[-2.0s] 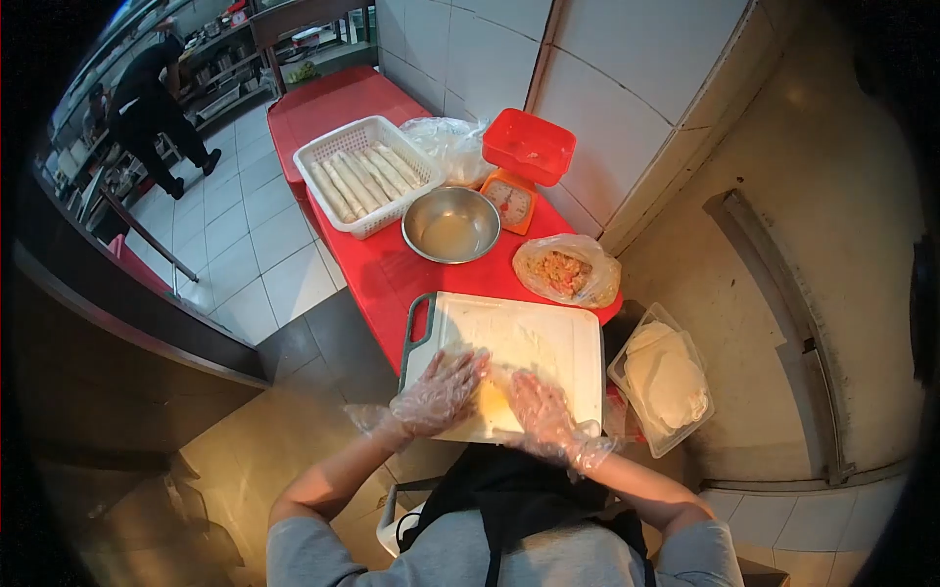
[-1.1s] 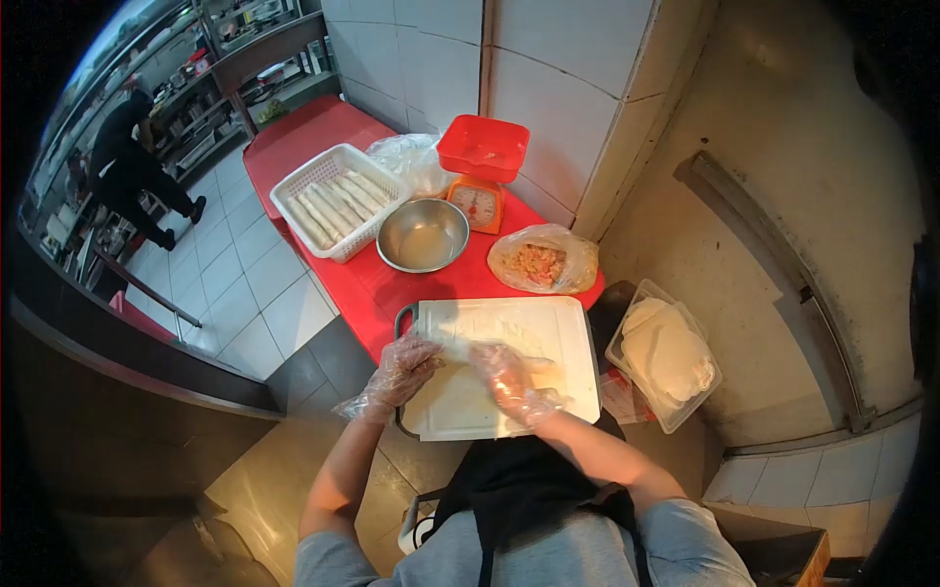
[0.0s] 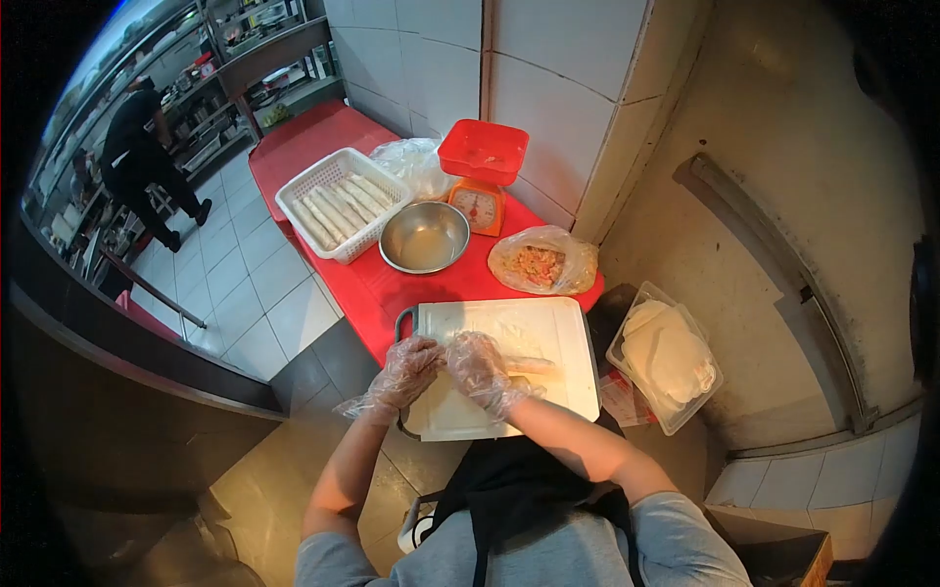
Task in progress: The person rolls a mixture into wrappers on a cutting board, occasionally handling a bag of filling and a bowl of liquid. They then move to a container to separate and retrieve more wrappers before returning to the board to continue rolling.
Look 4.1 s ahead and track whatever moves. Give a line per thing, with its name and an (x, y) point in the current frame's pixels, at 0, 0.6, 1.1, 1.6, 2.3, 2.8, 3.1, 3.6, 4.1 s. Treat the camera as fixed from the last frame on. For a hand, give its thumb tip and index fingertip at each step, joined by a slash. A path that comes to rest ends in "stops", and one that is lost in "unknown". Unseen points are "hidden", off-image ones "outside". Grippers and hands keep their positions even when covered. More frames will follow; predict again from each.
spring roll: (492, 361) (480, 361) (487, 352) (493, 354) (487, 352) (483, 341) (483, 336) (500, 339) (497, 340)
left hand: (437, 365)/(441, 349) (434, 368)/(441, 350) (463, 368)/(474, 341) (440, 360)/(444, 345) (448, 363)/(449, 338) (459, 358)/(470, 334) (460, 353)/(471, 332) (461, 348)/(469, 328) (470, 349)/(479, 326)
right hand: (454, 366)/(455, 359) (517, 374)/(523, 365) (491, 376)/(496, 348) (470, 369)/(473, 355) (527, 374)/(528, 351) (494, 355)/(486, 339) (491, 342)/(486, 328) (541, 354)/(531, 330) (522, 349)/(521, 341)

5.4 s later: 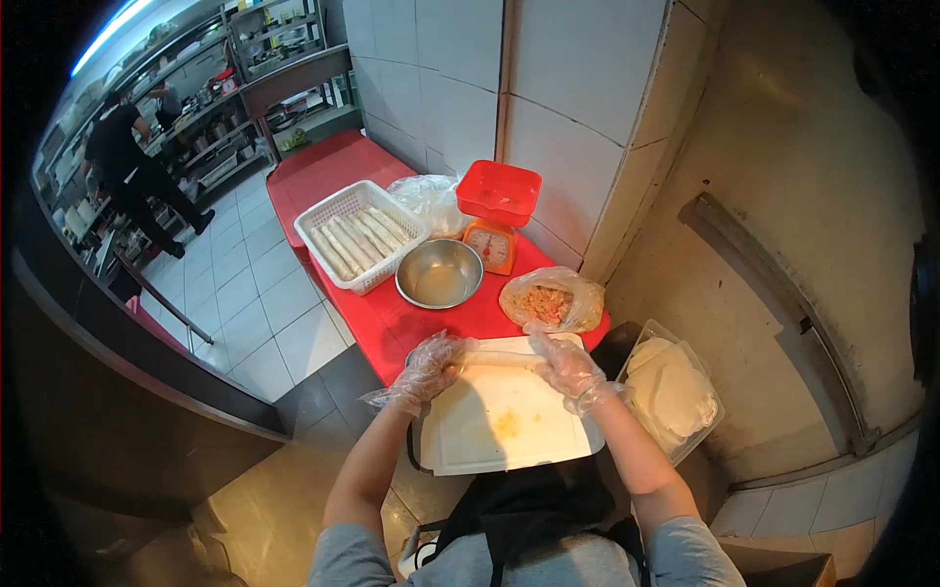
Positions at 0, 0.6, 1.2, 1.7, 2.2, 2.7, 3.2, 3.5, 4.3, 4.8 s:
spring roll: (498, 357) (507, 361) (493, 356) (514, 400) (517, 427) (485, 399) (358, 256) (330, 256) hidden hidden
left hand: (459, 368)/(472, 342) (462, 364)/(472, 346) (484, 362)/(470, 313) (520, 385)/(521, 332) (492, 396)/(506, 361) (474, 393)/(474, 355) (349, 233)/(360, 237) (303, 235)/(292, 236) (390, 287)/(379, 269) (590, 313)/(596, 293)
right hand: (532, 368)/(533, 324) (464, 398)/(467, 347) (496, 373)/(491, 346) (494, 412)/(491, 393) (496, 411)/(484, 412) (461, 368)/(463, 346) (554, 394)/(561, 370) (584, 405)/(588, 385) (706, 483)/(719, 473) (689, 453)/(683, 460)

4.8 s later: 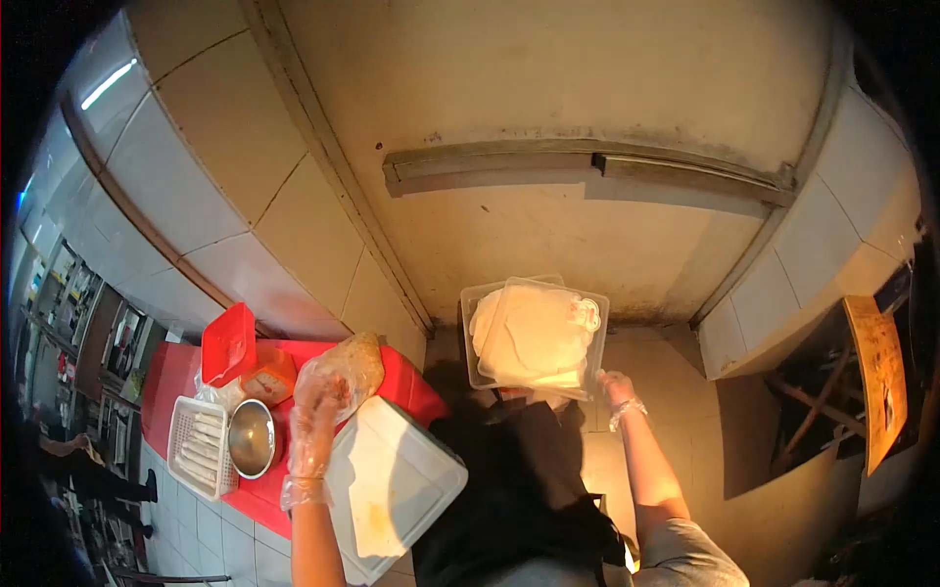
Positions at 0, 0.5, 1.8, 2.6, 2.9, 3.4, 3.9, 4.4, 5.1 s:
clear plastic container lid: (543, 338) (547, 343) (652, 375) (614, 339) (574, 342) (606, 345) (618, 353) (621, 348) (624, 348)
thin round white wrapper: hidden hidden (516, 322) (518, 327) (513, 322) (521, 322) (515, 330) (510, 329) (530, 337)
left hand: (332, 399)/(327, 375) (425, 339)/(432, 322) (522, 364)/(530, 366) (508, 331)/(506, 332) (509, 311)/(507, 311) (516, 316)/(510, 316) (542, 358)/(540, 337) (544, 347)/(526, 323) (554, 349)/(550, 350)
right hand: (595, 373)/(599, 379) (592, 372)/(591, 374) (690, 426)/(687, 421) (668, 382)/(664, 382) (632, 371)/(627, 372) (654, 383)/(650, 382) (665, 395)/(662, 393) (670, 394)/(668, 389) (678, 392)/(673, 392)

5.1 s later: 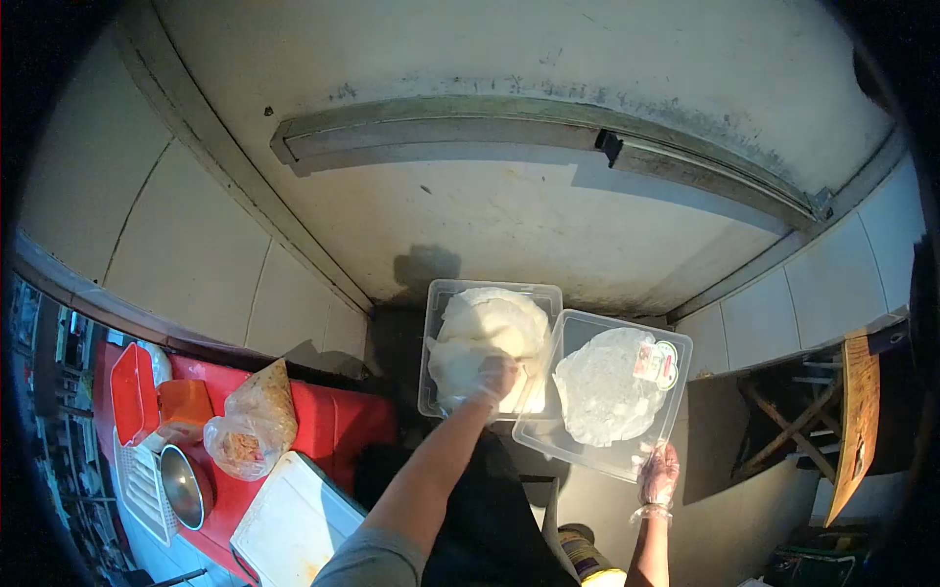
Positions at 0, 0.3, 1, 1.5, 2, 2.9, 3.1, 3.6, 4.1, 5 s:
clear plastic container lid: (607, 395) (601, 397) (515, 354) stops
thin round white wrapper: (486, 349) (486, 349) (476, 301) (517, 349) (514, 362) (404, 316) (386, 290) (501, 341) (501, 346) (502, 353)
thin round white wrapper: hidden hidden hidden hidden hidden (533, 388) (567, 406) (632, 431) (545, 390) (406, 369)
left hand: (516, 367)/(511, 364) (469, 321)/(467, 323) (482, 252)/(485, 258) (555, 384)/(560, 359) (526, 370)/(531, 376) (319, 254)/(323, 260) (330, 237)/(325, 236) (474, 283)/(481, 290) (443, 361)/(496, 367) (397, 354)/(396, 335)
right hand: (661, 445)/(655, 441) (656, 445)/(652, 441) (573, 402)/(608, 378) (530, 347)/(539, 338) (599, 367)/(557, 345) (589, 400)/(597, 375) (623, 415)/(625, 387) (673, 441)/(672, 412) (608, 406)/(615, 369) (543, 360)/(559, 359)

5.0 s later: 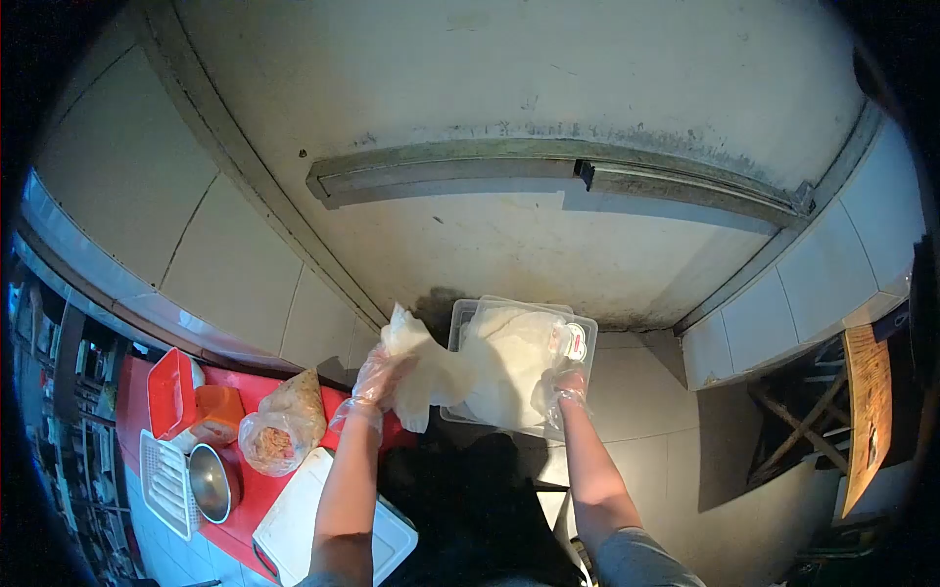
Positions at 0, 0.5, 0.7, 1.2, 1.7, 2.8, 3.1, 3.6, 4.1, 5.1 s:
thin round white wrapper: (511, 364) (525, 362) (574, 394) (517, 432) (313, 546) (287, 546) (289, 549) (298, 555) outside (316, 555)
thin round white wrapper: hidden hidden hidden hidden hidden (314, 522) (295, 516) (258, 561) (289, 573) (289, 573)
thin round white wrapper: (423, 373) (440, 362) (488, 345) (502, 375) stops
left hand: (416, 356)/(414, 342) (435, 350)/(435, 335) (476, 345)/(472, 324) (353, 392)/(378, 376) (223, 563)/(244, 535) (237, 566)/(244, 552) outside/(282, 573) outside/(254, 576) outside/(202, 585) outside/(263, 581)
right hand: (549, 369)/(564, 368) (558, 363)/(557, 366) (619, 383)/(618, 375) (534, 461)/(534, 418) (283, 520)/(283, 493) (344, 508)/(321, 500) (326, 506)/(294, 479) (278, 557)/(244, 501) (341, 518)/(319, 476) (327, 536)/(325, 518)

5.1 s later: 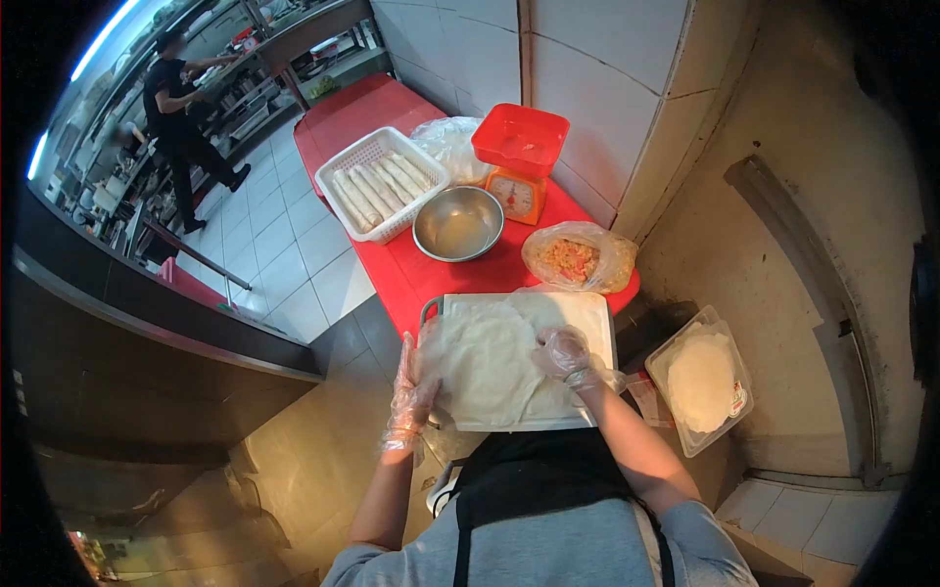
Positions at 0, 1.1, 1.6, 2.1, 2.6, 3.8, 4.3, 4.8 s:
thin round white wrapper: (482, 360) (469, 339) (422, 342) (331, 357) (355, 351) (491, 318) (492, 341) (488, 342)
left hand: (440, 381)/(411, 335) (451, 377)/(440, 352) (397, 376)/(381, 343) (332, 379)/(309, 347) (337, 373)/(315, 342) (458, 369)/(449, 334) (459, 379)/(450, 348) (471, 354)/(467, 315)
right hand: (529, 357)/(540, 342) (528, 345)/(535, 330) (538, 271)/(557, 246) (425, 248)/(463, 244) (481, 273)/(478, 269) (589, 333)/(562, 340) (547, 358)/(559, 327) (494, 356)/(505, 320)

